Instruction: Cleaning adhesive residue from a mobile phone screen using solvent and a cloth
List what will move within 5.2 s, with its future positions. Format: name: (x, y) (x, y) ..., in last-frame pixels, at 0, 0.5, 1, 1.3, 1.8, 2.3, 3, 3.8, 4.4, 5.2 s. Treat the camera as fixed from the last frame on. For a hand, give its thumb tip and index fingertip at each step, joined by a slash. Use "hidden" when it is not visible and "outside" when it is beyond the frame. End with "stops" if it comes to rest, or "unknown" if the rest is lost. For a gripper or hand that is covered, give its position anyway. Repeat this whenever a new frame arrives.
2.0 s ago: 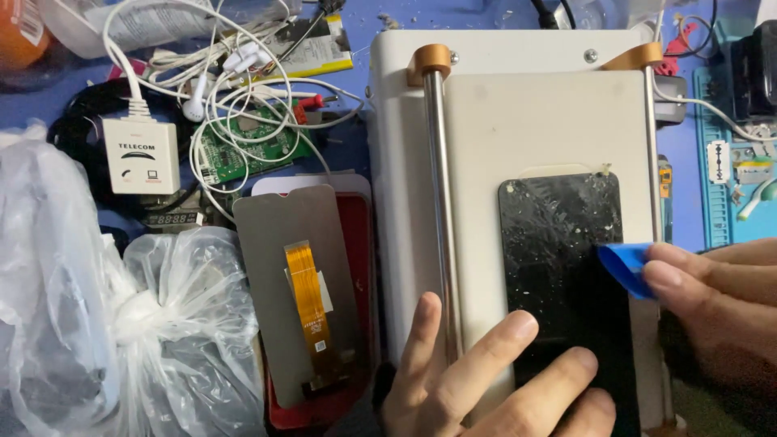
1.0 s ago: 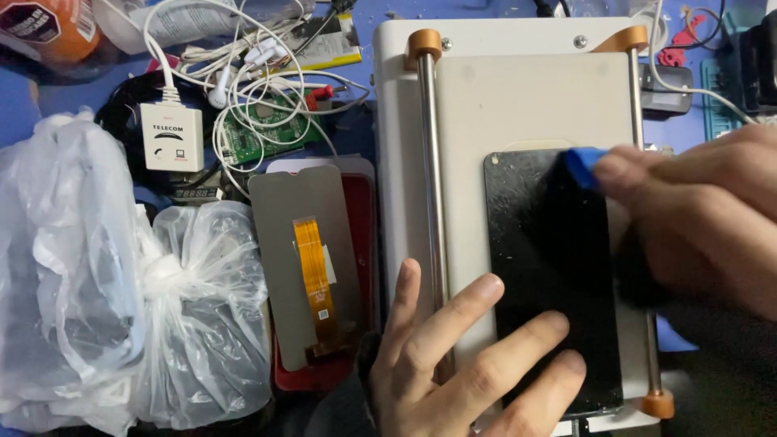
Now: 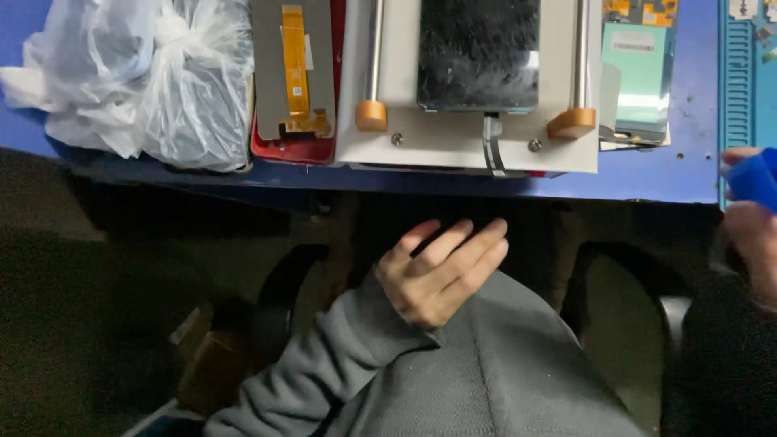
folded blue plastic scraper: hidden (750, 232) (734, 78) (712, 85) (693, 54) stops
left hand: (480, 277)/(504, 248) (526, 260)/(520, 186) (478, 235)/(487, 226) (424, 119)/(423, 98) (378, 85)/(374, 62) (387, 22)/(419, 49) (402, 57)/(379, 12) outside/(359, 32) outside/(367, 52) outside/(410, 44)

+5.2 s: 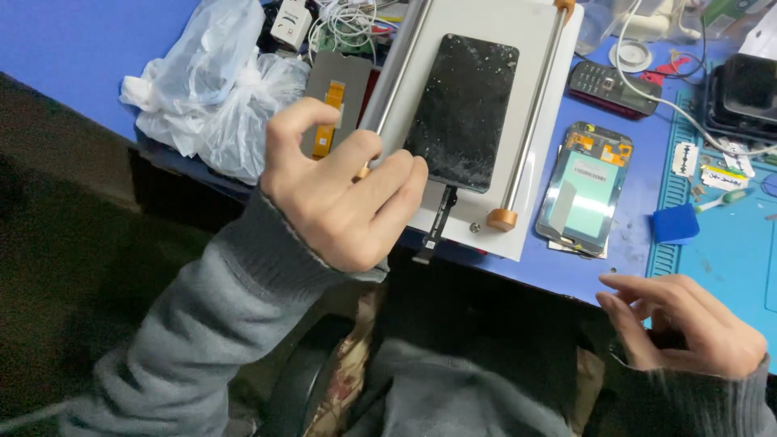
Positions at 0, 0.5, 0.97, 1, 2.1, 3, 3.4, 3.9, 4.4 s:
black phone screen: (463, 112) (538, 205) outside outside outside outside outside outside outside
left hand: (396, 158)/(392, 183) (566, 309)/(561, 277) outside outside outside outside outside outside outside
right hand: (587, 319)/(586, 277) (640, 240)/(558, 219) outside outside outside outside outside outside outside

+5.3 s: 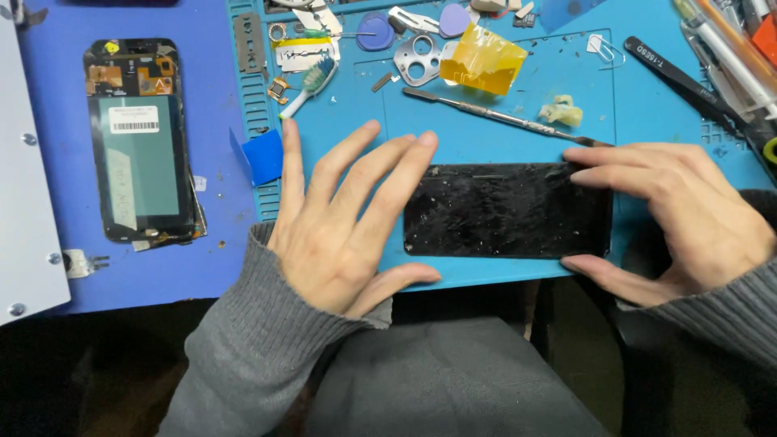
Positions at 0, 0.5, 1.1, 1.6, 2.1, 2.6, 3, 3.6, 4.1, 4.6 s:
black phone screen: (507, 211) (526, 213) (528, 200) (528, 200) (538, 199) (508, 226) (547, 209) (523, 212) (509, 212) (508, 216)
small pale wad: (560, 112) (560, 112) (676, 237) (610, 291) (658, 223) (618, 248) (633, 210) (641, 216) (565, 199) (558, 196)
left hand: (460, 270)/(425, 144) (539, 271)/(527, 165) (527, 270)/(533, 242) (614, 312)/(627, 290) (585, 270)/(609, 128) (587, 184)/(601, 188) (595, 269)/(532, 157) (552, 249)/(520, 174) (565, 263)/(546, 162) (551, 266)/(555, 254)
right hand: (562, 258)/(587, 171) (561, 110)/(557, 67) (665, 251)/(706, 146) (602, 323)/(593, 283) (639, 228)/(661, 222) (611, 260)/(619, 226) (616, 221)/(627, 197) (622, 220)/(640, 191) (575, 210)/(570, 182) (537, 323)/(565, 173)

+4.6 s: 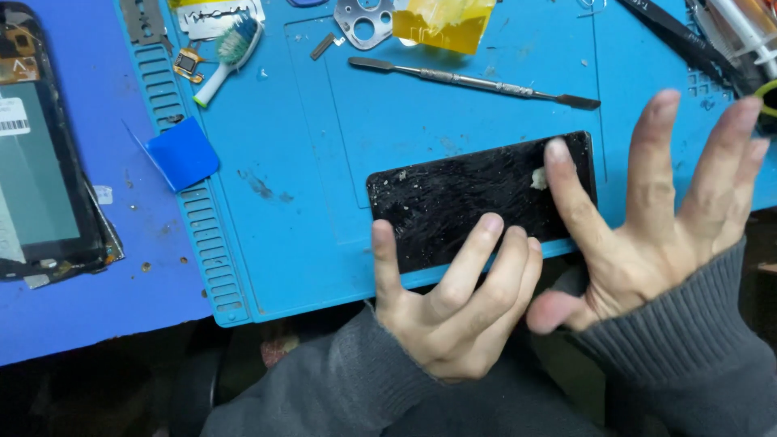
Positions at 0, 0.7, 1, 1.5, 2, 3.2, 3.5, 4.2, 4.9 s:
black phone screen: (481, 202) (481, 203) (479, 204) (466, 203) (469, 211) (474, 208) (473, 207) (470, 202) (478, 199)
small pale wad: (540, 178) (545, 159) (560, 181) (550, 185) (563, 193) (581, 172) (576, 149) (577, 180) (600, 175)
left hand: (535, 266)/(538, 247) (534, 273)/(539, 248) (541, 264)/(542, 253) (540, 265)/(525, 258) (542, 248)/(538, 241) (548, 253)/(546, 243) (549, 253)/(541, 249) (549, 261)/(549, 234) (553, 257)/(552, 241)
right hand: (520, 329)/(545, 145) (537, 310)/(553, 165) (553, 319)/(568, 185) (538, 291)/(545, 183) (539, 308)/(553, 181) (556, 262)/(563, 166) (558, 258)/(567, 148) (544, 271)/(560, 163) (570, 259)/(590, 147)

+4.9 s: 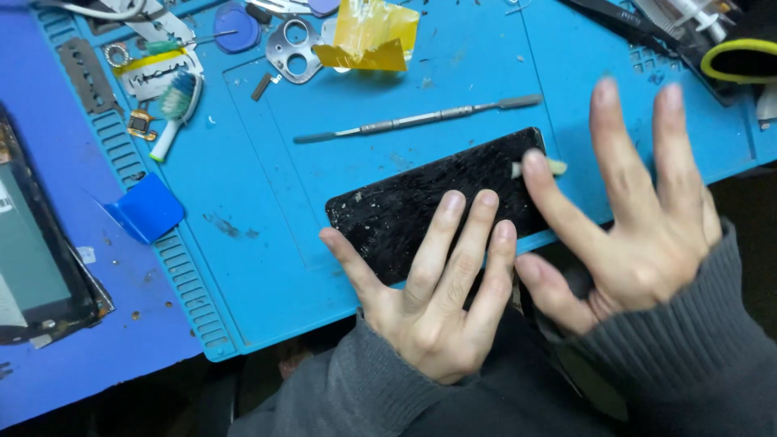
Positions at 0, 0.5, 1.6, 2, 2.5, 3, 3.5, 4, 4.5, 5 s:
black phone screen: (439, 205) (436, 209) (371, 254) (370, 251) (383, 248) (359, 263) (358, 265) (348, 266) (346, 258) (355, 256)
small pale wad: (544, 168) (543, 168) hidden hidden hidden hidden hidden (215, 284) (223, 287) (243, 273)
left hand: (510, 253)/(511, 237) (508, 257)/(509, 239) (359, 368)/(387, 324) (363, 377)/(384, 305) (380, 363)/(407, 309) (342, 324)/(345, 316) (339, 341)/(342, 302) (330, 353)/(334, 305) (327, 366)/(346, 318) (333, 358)/(337, 307)
right hand: (529, 252)/(530, 142) (552, 252)/(534, 143) (360, 319)/(334, 274) (358, 426)/(320, 235) (339, 430)/(280, 242) (343, 354)/(307, 238) (342, 374)/(309, 233) (312, 383)/(281, 247) (315, 354)/(290, 263) (331, 395)/(300, 230)

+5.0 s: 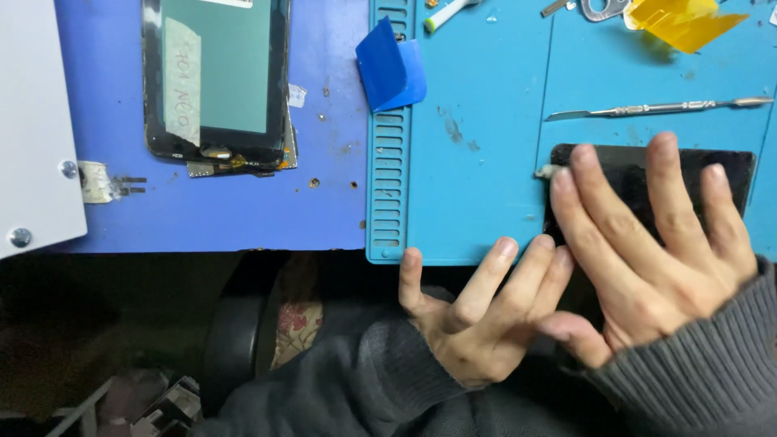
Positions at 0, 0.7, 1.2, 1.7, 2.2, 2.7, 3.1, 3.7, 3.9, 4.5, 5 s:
black phone screen: (647, 202) (647, 200) (652, 201) (657, 201) (656, 200) (660, 210) (673, 207) (683, 217) (699, 220) (685, 205) (650, 202)
small pale wad: (546, 172) (549, 161) (557, 157) (558, 165) (556, 181) (578, 223) (558, 224) (592, 248) (604, 256) (667, 187) (588, 176)
left hand: (561, 300)/(567, 250) (553, 287)/(556, 273) (559, 300)/(561, 271) (557, 284)/(552, 278) (559, 296)/(553, 279) (536, 247)/(532, 245) (571, 288)/(558, 168) (595, 265)/(607, 189) (588, 281)/(593, 223) (603, 277)/(589, 232) (581, 257)/(584, 226)
right hand: (549, 338)/(561, 157) (552, 266)/(573, 130) (556, 265)/(568, 136) (549, 265)/(566, 142) (554, 295)/(557, 171) (587, 327)/(582, 250) (530, 327)/(555, 201) (590, 272)/(571, 240) (610, 251)/(609, 248) (685, 189)/(697, 171) (635, 181)/(612, 170)

